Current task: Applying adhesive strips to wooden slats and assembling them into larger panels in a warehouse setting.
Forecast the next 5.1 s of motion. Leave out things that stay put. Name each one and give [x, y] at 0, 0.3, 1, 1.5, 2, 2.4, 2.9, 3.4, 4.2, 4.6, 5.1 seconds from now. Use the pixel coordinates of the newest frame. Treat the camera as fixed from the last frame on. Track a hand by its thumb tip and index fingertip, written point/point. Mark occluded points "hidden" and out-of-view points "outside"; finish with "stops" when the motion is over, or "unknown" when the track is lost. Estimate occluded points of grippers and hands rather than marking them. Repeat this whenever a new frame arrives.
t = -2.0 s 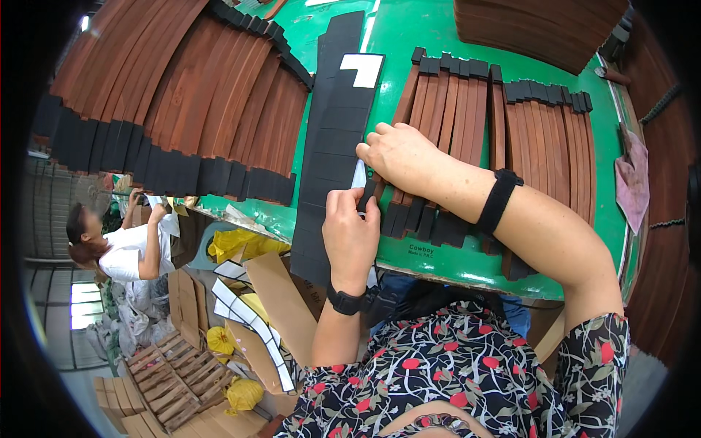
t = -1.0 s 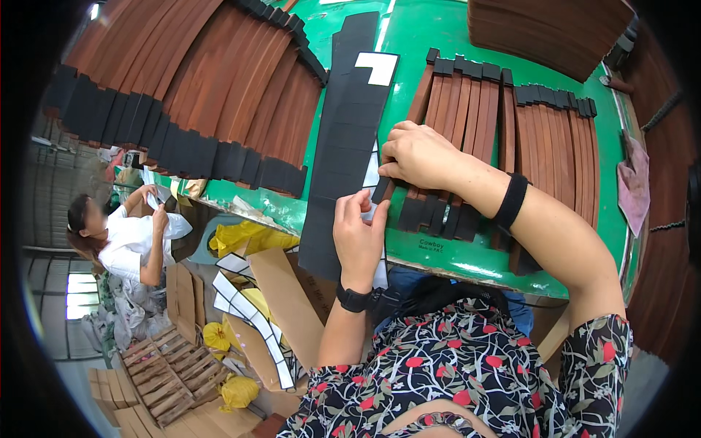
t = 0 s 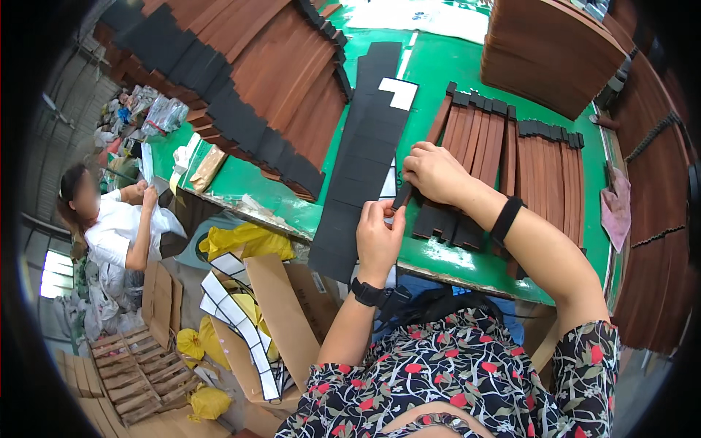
wooden slat with black foam-padded ends: [432, 138] [414, 150] [412, 122] [463, 123] [411, 140] [440, 162] [463, 161] [463, 161] hidden hidden hidden
bundle of wooden slats with black foam-padded ends: [509, 170] [509, 170] [509, 170] [509, 170] [509, 170] [522, 185] [520, 185] [515, 186] [513, 184] stops
left hand: [401, 208]/[393, 203] [406, 207]/[381, 185] [369, 204]/[356, 192] [382, 212]/[365, 198] [383, 211]/[370, 201] [421, 230]/[406, 211] [470, 258]/[459, 205] [483, 264]/[504, 224] [496, 268]/[517, 234] [492, 269]/[513, 235] [510, 269]/[532, 237]
right hand: [407, 175]/[409, 171] [426, 156]/[417, 148] [483, 180]/[479, 166] [545, 241]/[542, 215] [584, 246]/[590, 225] [568, 251]/[570, 235] [538, 274]/[562, 245] [506, 281]/[519, 242] [538, 290]/[563, 247] [535, 288]/[560, 247] [528, 277]/[549, 237]

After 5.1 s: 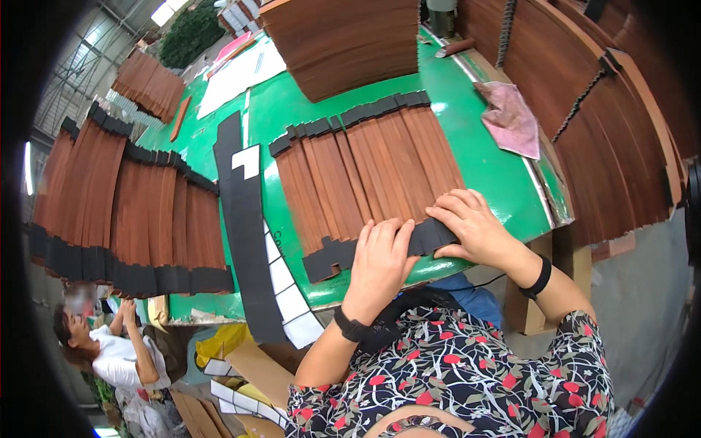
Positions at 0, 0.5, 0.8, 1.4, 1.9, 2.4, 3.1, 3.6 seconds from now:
flat brown wooden blade with white tip: [646, 109] [627, 73] [637, 91] [531, 99] [423, 202] [405, 220] [364, 246] [328, 240]
left hand: [414, 261]/[410, 224] [293, 187]/[270, 155] [322, 151]/[292, 122] [318, 144]/[300, 121] [305, 160]/[287, 130] [318, 295]/[301, 272] [290, 305]/[282, 279] [281, 308]/[289, 278]
right hand: [439, 255]/[434, 209] [629, 94]/[641, 74] [648, 123]/[658, 116] [574, 161]/[579, 110] [471, 230]/[459, 185] [448, 238]/[424, 229] [389, 255]/[364, 247] [369, 253]/[341, 246]

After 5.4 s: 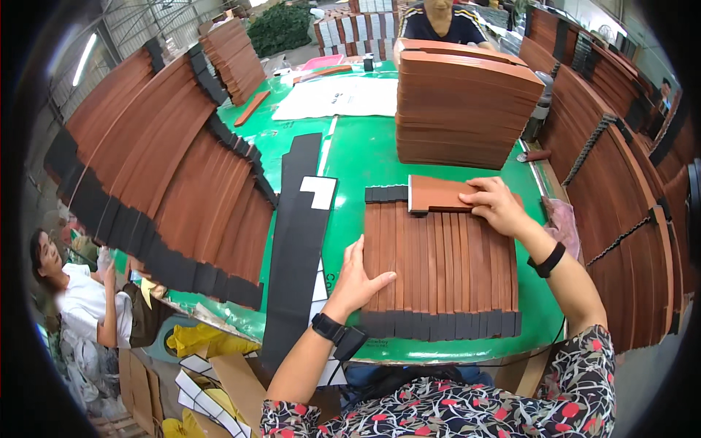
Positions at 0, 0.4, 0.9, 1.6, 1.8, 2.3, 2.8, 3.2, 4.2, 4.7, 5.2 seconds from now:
bundle of wooden slats with black foam-padded ends: [440, 261] [440, 261] [440, 261] [440, 261] [440, 261] [440, 261] [440, 261] [440, 261] [442, 253] [447, 258] [466, 256]
flat brown wooden blade with white tip: [451, 195] [410, 187] [398, 191] [463, 168] [462, 193] [437, 179] [671, 206] [669, 251] hidden hidden hidden
left hand: [394, 275]/[359, 235] [400, 274]/[363, 236] [401, 273]/[366, 235] [388, 268]/[357, 233] [386, 269]/[356, 233] [389, 265]/[360, 228] [384, 258]/[357, 224] [360, 256]/[339, 233] [385, 249]/[362, 223] [386, 251]/[379, 241] [417, 252]/[391, 233]
right hand: [476, 205]/[463, 190] [424, 196]/[411, 183] [411, 199]/[397, 188] [473, 189]/[463, 175] [472, 201]/[461, 188] [447, 194]/[437, 177] [663, 226]/[668, 212] [615, 244]/[624, 225] [500, 270]/[502, 251] [499, 268]/[504, 247] [516, 272]/[515, 258]

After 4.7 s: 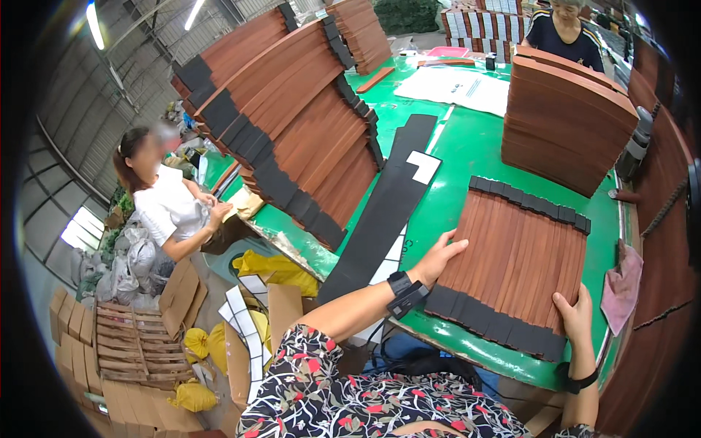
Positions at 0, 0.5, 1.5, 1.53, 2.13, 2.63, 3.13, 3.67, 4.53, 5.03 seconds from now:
bundle of wooden slats with black foam-padded ends: [515, 265] [532, 268] [327, 345] [315, 346] [220, 286] [240, 214] [260, 195] [267, 195] [267, 197] [279, 198]
left hand: [465, 238]/[462, 229] [490, 245]/[475, 224] [263, 401]/[223, 331] [251, 398]/[214, 331] [163, 295]/[154, 276] [201, 187]/[196, 183] [235, 142]/[235, 149] [236, 164]/[231, 157] [226, 148]/[236, 160] [277, 210]/[291, 204]
right hand: [557, 296]/[570, 278] [570, 306]/[575, 293] [410, 357]/[414, 324] [400, 357]/[404, 325] [269, 290]/[285, 288] [269, 221]/[278, 235] [282, 202]/[300, 211] [279, 208]/[289, 212] [301, 231]/[301, 232] [310, 270]/[306, 228]

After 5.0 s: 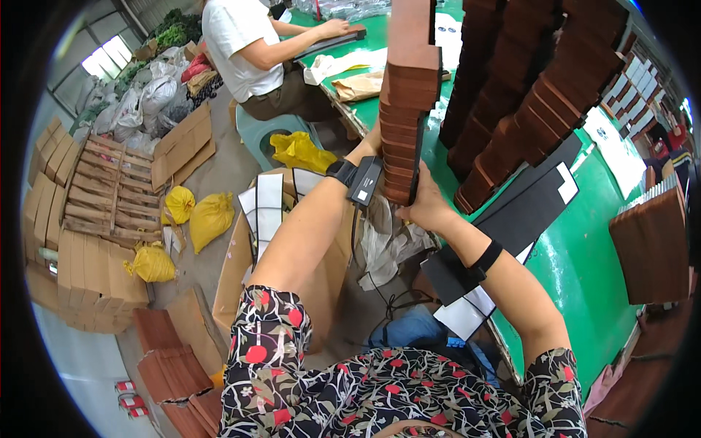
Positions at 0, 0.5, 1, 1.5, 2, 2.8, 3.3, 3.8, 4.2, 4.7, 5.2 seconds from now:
bundle of wooden slats with black foam-padded ends: [410, 104] [427, 95] [421, 94] [415, 94] [414, 98] [414, 98] [414, 98] hidden hidden hidden hidden
left hand: [403, 116]/[415, 118] [409, 109]/[417, 107] [410, 102]/[413, 94] [338, 31]/[346, 40] [348, 70]/[340, 62] [399, 322]/[406, 306] [410, 321]/[406, 303] [391, 330]/[389, 315] [389, 334]/[378, 321] [421, 353]/[410, 342] [478, 364]/[461, 347]
right hand: [401, 206]/[421, 156] [407, 196]/[429, 149] [402, 188]/[428, 152] [407, 187]/[430, 159] [489, 257]/[490, 212] [477, 389]/[483, 380] [468, 344]/[470, 340] [449, 345]/[446, 343] [466, 368]/[458, 365] [568, 353]/[572, 356] [491, 426]/[488, 424]

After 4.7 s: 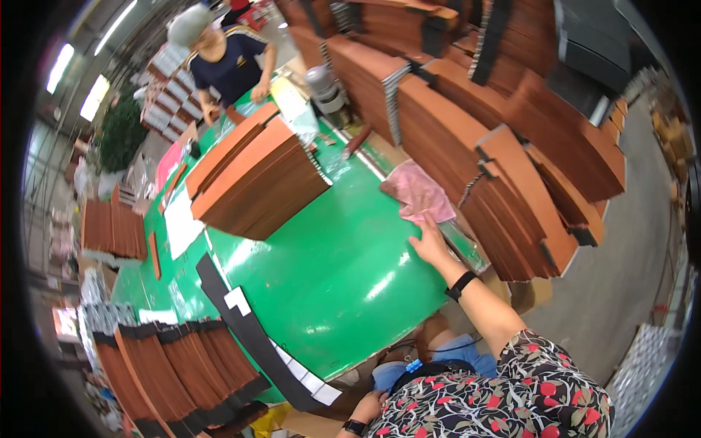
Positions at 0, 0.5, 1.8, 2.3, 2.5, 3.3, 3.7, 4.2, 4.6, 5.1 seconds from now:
left hand: [388, 394]/[384, 393] [394, 369]/[384, 369] [489, 341]/[484, 322] [473, 235]/[467, 221] [483, 246]/[474, 231] [519, 309]/[516, 295] [566, 337]/[569, 328] [560, 392]/[561, 386] [534, 433]/[533, 429] [509, 433]/[508, 425]
right hand: [410, 241]/[417, 226] [470, 332]/[471, 325] [543, 348]/[548, 342] [501, 378]/[502, 376] [500, 375]/[502, 372] [485, 395]/[484, 394] [471, 417]/[465, 416] [486, 429]/[481, 426] outside outside

